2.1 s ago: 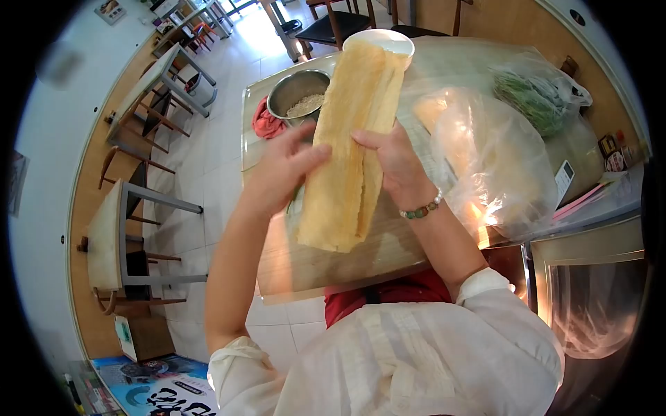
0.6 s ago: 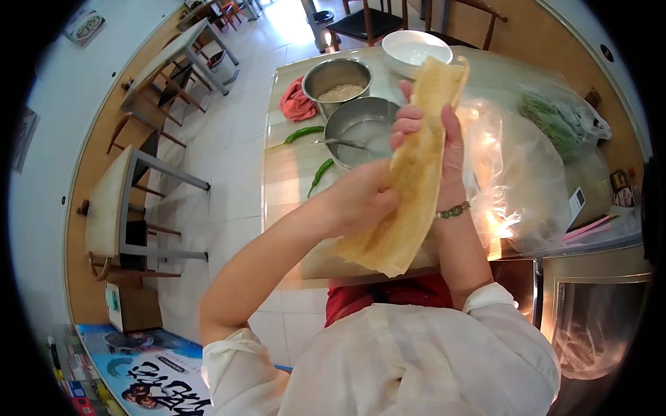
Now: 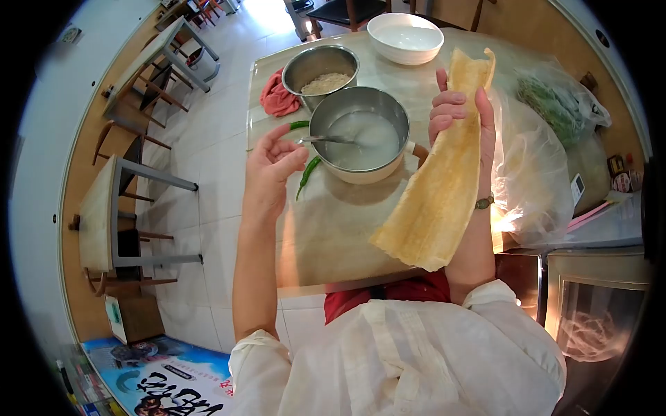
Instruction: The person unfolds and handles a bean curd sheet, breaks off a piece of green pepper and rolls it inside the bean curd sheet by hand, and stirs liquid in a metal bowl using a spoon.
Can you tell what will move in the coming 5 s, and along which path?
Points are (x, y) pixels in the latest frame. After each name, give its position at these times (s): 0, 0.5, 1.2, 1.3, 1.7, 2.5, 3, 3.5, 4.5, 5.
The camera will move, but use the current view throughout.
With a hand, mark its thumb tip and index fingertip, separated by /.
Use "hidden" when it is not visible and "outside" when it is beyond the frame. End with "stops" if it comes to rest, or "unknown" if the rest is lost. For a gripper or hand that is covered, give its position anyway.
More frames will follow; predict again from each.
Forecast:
yellow bean curd sheet: (447, 172) (431, 163) (420, 148) (420, 148) (423, 148) (411, 152) (408, 151) (405, 154) (398, 163) (392, 163)
left hand: (301, 150)/(288, 129) (327, 152)/(319, 131) (342, 85)/(348, 88) (332, 82)/(338, 83) (334, 90)/(340, 87) (322, 79)/(330, 73) (318, 78)/(324, 76) (408, 96)/(418, 95) (402, 57)/(402, 51) (399, 54)/(397, 50)
right hand: (484, 92)/(447, 71) (449, 90)/(422, 85) (460, 89)/(419, 77) (462, 88)/(420, 77) (464, 87)/(423, 78) (455, 88)/(409, 81) (458, 87)/(412, 82) (456, 90)/(396, 86) (441, 96)/(375, 93) (436, 97)/(373, 93)

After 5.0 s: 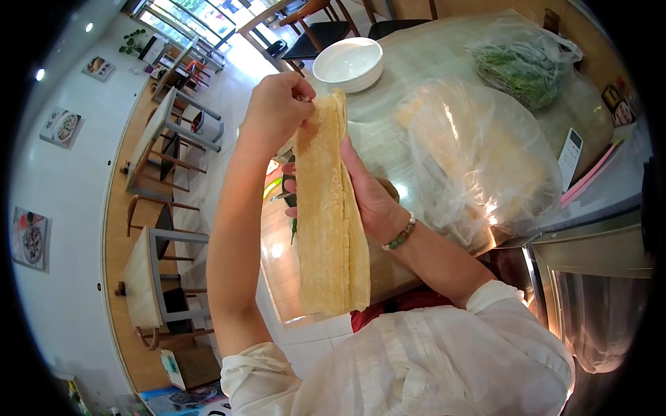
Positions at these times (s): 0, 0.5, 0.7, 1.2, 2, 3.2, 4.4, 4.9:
yellow bean curd sheet: (328, 206) (328, 207) (328, 209) (326, 211) (326, 213) (348, 194) (336, 204) (341, 199)
left hand: (313, 106)/(311, 103) (312, 110)/(309, 107) (317, 117)/(313, 115) (316, 111)/(313, 109) (304, 107)/(303, 106) (325, 223)/(327, 220) (325, 171)/(325, 167) (326, 201)/(329, 196)
right hand: (348, 135)/(299, 152) (343, 138)/(296, 156) (345, 138)/(297, 155) (343, 138)/(294, 156) (344, 140)/(294, 158) (385, 116)/(326, 130) (368, 124)/(307, 141) (373, 121)/(314, 141)

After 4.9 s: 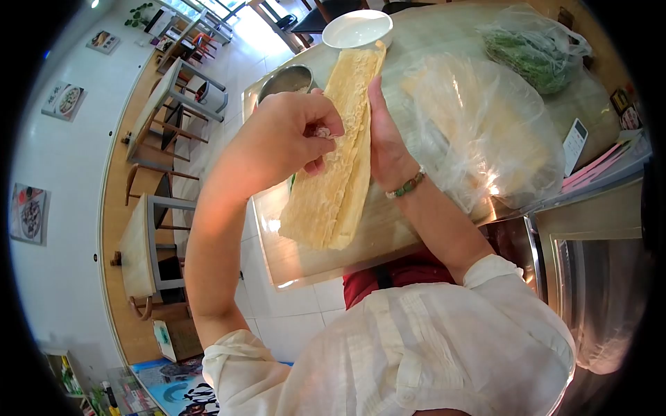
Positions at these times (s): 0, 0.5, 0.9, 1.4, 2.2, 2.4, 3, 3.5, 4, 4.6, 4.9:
yellow bean curd sheet: (343, 151) (340, 149) (333, 155) (335, 152) (339, 147) (343, 147) (344, 144) (351, 141) (359, 139) (354, 147) (362, 142)
left hand: (329, 144)/(332, 139) (311, 135)/(314, 134) (324, 73)/(324, 72) (324, 64)/(325, 61) (301, 91)/(307, 92) (329, 118)/(332, 121) (276, 66)/(280, 67) (316, 137)/(329, 128) (326, 171)/(341, 171) (295, 173)/(311, 162) (275, 186)/(284, 167)

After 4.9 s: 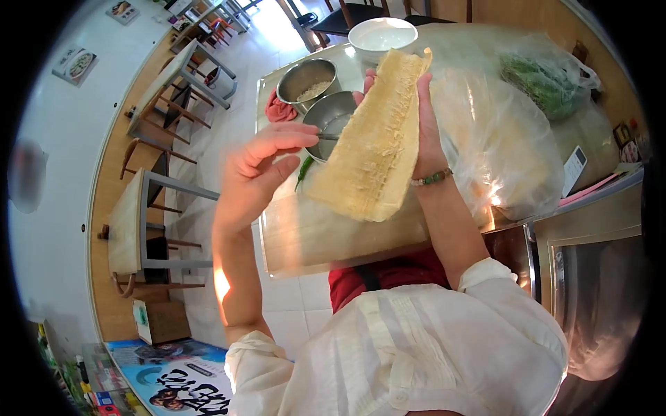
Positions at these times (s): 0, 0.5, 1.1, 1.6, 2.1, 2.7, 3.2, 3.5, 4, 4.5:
yellow bean curd sheet: (381, 137) (362, 127) (371, 124) (386, 120) (380, 122) (374, 121) (363, 118) stops
left hand: (297, 164)/(312, 145) (229, 152)/(212, 105) (323, 170)/(339, 139) (336, 163)/(351, 134) (341, 172)/(360, 146) (339, 166)/(359, 140) (341, 143)/(342, 141) (346, 146)/(336, 144) (344, 154)/(338, 147) (326, 181)/(339, 150)
right hand: (433, 77)/(383, 68) (407, 55)/(351, 55) (410, 62)/(361, 62) (408, 65)/(369, 61) (392, 68)/(359, 63) (389, 66)/(357, 75) stops

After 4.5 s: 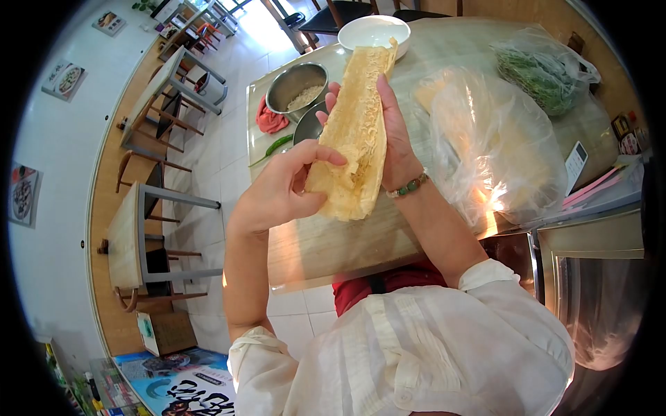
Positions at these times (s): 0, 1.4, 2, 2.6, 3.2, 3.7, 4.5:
yellow bean curd sheet: (356, 133) (347, 134) (354, 124) (366, 114) (358, 97) (344, 95) (348, 82)
left hand: (322, 200)/(334, 165) (341, 179)/(318, 154) (338, 178)/(319, 163) (345, 164)/(325, 152) (314, 154)/(299, 138) (320, 143)/(308, 143) (318, 120)/(313, 130)
right hand: (384, 76)/(349, 82) (379, 84)/(333, 90) (381, 83)/(354, 89) (382, 79)/(367, 93) (391, 58)/(358, 63) (380, 45)/(356, 39) (384, 38)/(350, 39)

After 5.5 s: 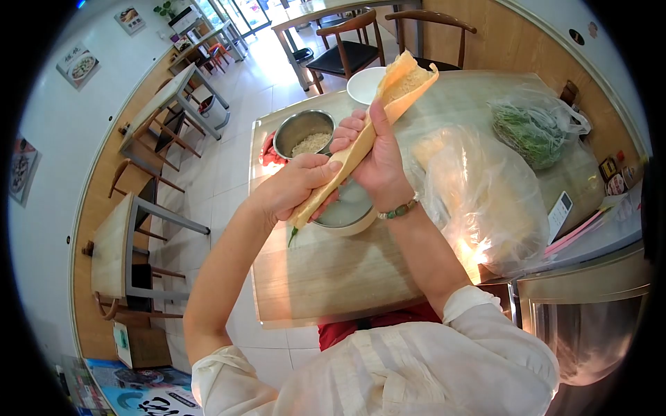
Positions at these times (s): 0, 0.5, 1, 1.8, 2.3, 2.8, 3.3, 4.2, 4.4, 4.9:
yellow bean curd sheet: (359, 146) (390, 133) (414, 123) (442, 147) (412, 259) (382, 245) (361, 249) (362, 241) (362, 238) (367, 151)
left hand: (339, 161)/(342, 182) (377, 164)/(350, 155) (391, 125)/(358, 150) (378, 153)/(338, 156) (356, 205)/(331, 184) (369, 216)/(342, 184) (347, 188)/(333, 177) (374, 216)/(356, 181) (365, 240)/(355, 180) (339, 156)/(333, 164)
right hand: (378, 97)/(367, 117) (390, 95)/(391, 121) (408, 95)/(406, 117) (460, 137)/(481, 140) (453, 315)/(486, 291) (414, 380)/(401, 355) (402, 390)/(380, 387) (369, 369)/(352, 368) (361, 350)/(354, 355) (400, 140)/(369, 98)

